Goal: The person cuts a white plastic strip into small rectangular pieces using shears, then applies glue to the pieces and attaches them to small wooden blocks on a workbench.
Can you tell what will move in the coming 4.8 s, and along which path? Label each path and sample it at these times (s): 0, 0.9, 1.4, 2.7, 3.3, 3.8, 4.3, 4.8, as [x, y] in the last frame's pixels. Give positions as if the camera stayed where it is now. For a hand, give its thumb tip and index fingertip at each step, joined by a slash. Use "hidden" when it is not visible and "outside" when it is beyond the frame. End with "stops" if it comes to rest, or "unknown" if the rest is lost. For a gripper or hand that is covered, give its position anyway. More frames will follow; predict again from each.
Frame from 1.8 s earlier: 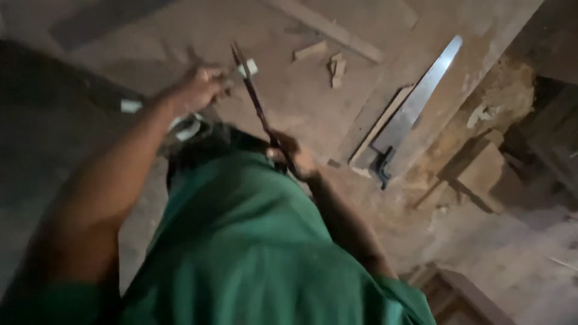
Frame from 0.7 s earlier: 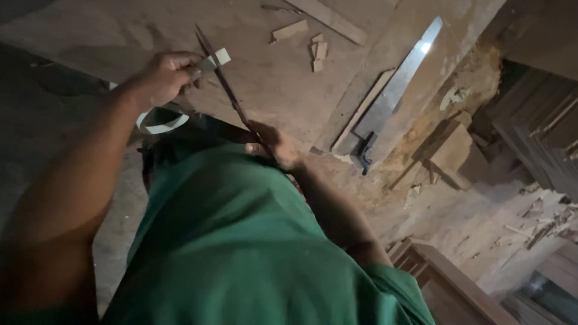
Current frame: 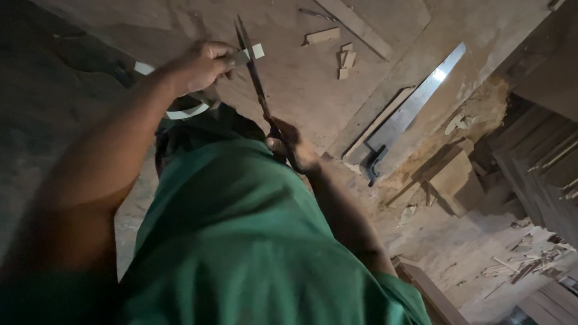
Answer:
long curled white plastic strip: [185, 113] [184, 113] [188, 112] [178, 100] [178, 100] [179, 97] [176, 97] [171, 105]
left hand: [233, 61]/[235, 69] [234, 61]/[233, 73] [235, 59]/[238, 66] [226, 59]/[232, 65] [229, 63]/[233, 69] [230, 63]/[233, 67] [226, 63]/[229, 66] [215, 66]/[220, 71]

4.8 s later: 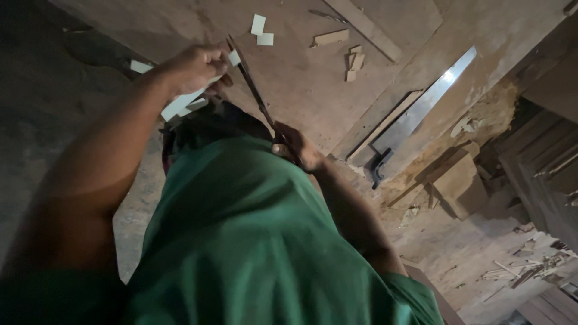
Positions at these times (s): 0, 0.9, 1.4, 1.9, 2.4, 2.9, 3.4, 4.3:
large metal shears: [261, 105] [259, 104] [267, 93] [260, 103] [256, 106] [256, 106] [260, 97] [261, 107]
right hand: [274, 148]/[272, 126] [268, 143]/[266, 123] [303, 153]/[279, 112] [268, 144]/[271, 117] [268, 148]/[266, 123] [270, 147]/[265, 123] [269, 137]/[268, 119] [273, 150]/[270, 125]

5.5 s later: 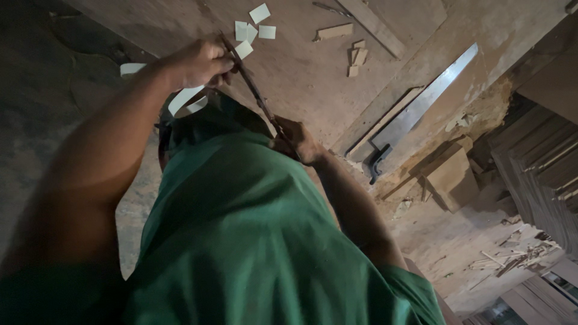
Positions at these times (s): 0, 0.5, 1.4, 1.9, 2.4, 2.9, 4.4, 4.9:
large metal shears: [260, 102] [261, 99] [268, 104] [255, 107] [251, 106] [262, 103] [290, 99] [437, 11]
long curled white plastic strip: [182, 98] [187, 101] [174, 106] [177, 107] [179, 108] [184, 105] [160, 115] outside
left hand: [229, 62]/[229, 70] [224, 70]/[223, 60] [211, 62]/[220, 70] [222, 64]/[228, 75] [225, 68]/[229, 79] [227, 69]/[227, 80] [190, 74]/[197, 78] outside
right hand: [272, 143]/[270, 128] [270, 141]/[269, 117] [279, 143]/[277, 122] [270, 148]/[264, 122] [268, 146]/[262, 118] [268, 146]/[261, 124] [284, 136]/[295, 104] [380, 42]/[418, 17]

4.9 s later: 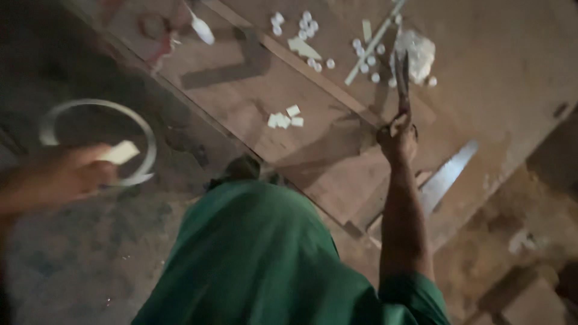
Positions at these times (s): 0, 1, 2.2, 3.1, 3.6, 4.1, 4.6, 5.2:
small wooden block: [363, 134] [363, 134] [272, 151] [198, 93] [203, 116] [234, 107] stops
white glue bottle with long nozzle: [202, 31] [202, 31] [202, 31] [202, 31] [202, 31] [216, 29] [228, 28] [268, 180]
left hand: [119, 163]/[121, 165] [291, 59]/[294, 50] [269, 143]/[271, 144] [180, 80]/[193, 68] [193, 104]/[202, 102] [207, 53]/[199, 27] [230, 39]/[229, 16] [254, 133]/[262, 120]
right hand: [383, 131]/[409, 115] [335, 186]/[348, 186] [274, 152]/[271, 152] [199, 103]/[217, 91] [212, 122]/[209, 125] [246, 118]/[253, 121] [235, 123]/[244, 124] [259, 177]/[277, 170]

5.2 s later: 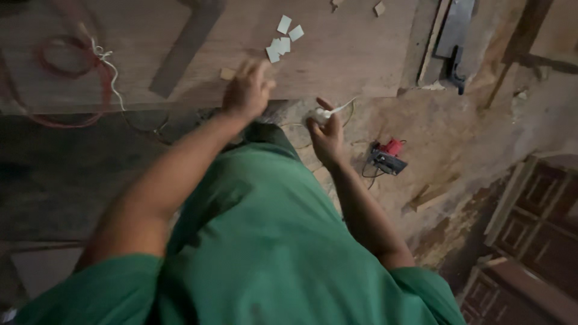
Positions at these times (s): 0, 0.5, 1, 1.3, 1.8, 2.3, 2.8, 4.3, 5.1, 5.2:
small white plastic rectangle: [273, 54] [276, 52] [205, 67] [203, 72] [203, 72] [203, 71] [203, 71] [202, 71] [211, 74] [212, 76]
white glue bottle with long nozzle: [321, 116] [353, 126] [310, 134] [287, 137] [268, 132] [260, 132] [254, 130] [252, 131] [249, 134] [248, 134]
left hand: [271, 85]/[268, 64] [276, 60]/[274, 55] [198, 64]/[198, 67] [195, 69]/[195, 72] [195, 69]/[194, 76] [193, 67]/[194, 77] [193, 66]/[195, 76] [192, 67]/[194, 76] [200, 75]/[203, 76] [201, 76]/[204, 77]
right hand: [309, 120]/[319, 100] [352, 132]/[354, 113] [306, 141]/[315, 129] [284, 142]/[296, 132] [266, 137]/[277, 125] [263, 136]/[269, 128] [259, 133]/[263, 124] [260, 134]/[264, 124] [255, 141]/[264, 130] [256, 140]/[264, 129]

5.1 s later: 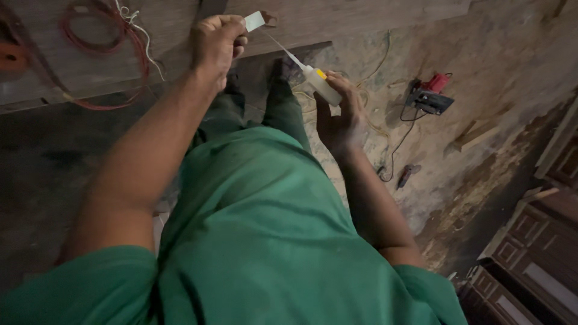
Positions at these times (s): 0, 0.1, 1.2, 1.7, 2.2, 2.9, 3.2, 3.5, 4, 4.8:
small white plastic rectangle: [254, 21] [255, 23] [258, 14] [254, 1] [259, 11] [296, 68] [267, 51] [277, 69] [273, 81] [272, 23]
white glue bottle with long nozzle: [323, 86] [323, 86] [334, 81] [406, 20] outside outside outside outside outside hidden
left hand: [242, 24]/[245, 25] [244, 24]/[246, 26] [245, 20]/[248, 23] [241, 6]/[245, 7] [245, 14]/[248, 15] [288, 60]/[291, 53] [264, 48]/[261, 41] [259, 77]/[266, 71] [261, 87]/[269, 83] [256, 37]/[253, 1]
right hand: [318, 94]/[330, 79] [319, 93]/[331, 78] [327, 92]/[339, 78] [392, 31]/[401, 14] outside [307, 65]/[305, 73] [315, 46]/[324, 47] [304, 80]/[301, 60] [291, 98]/[287, 73] [282, 31]/[281, 14]

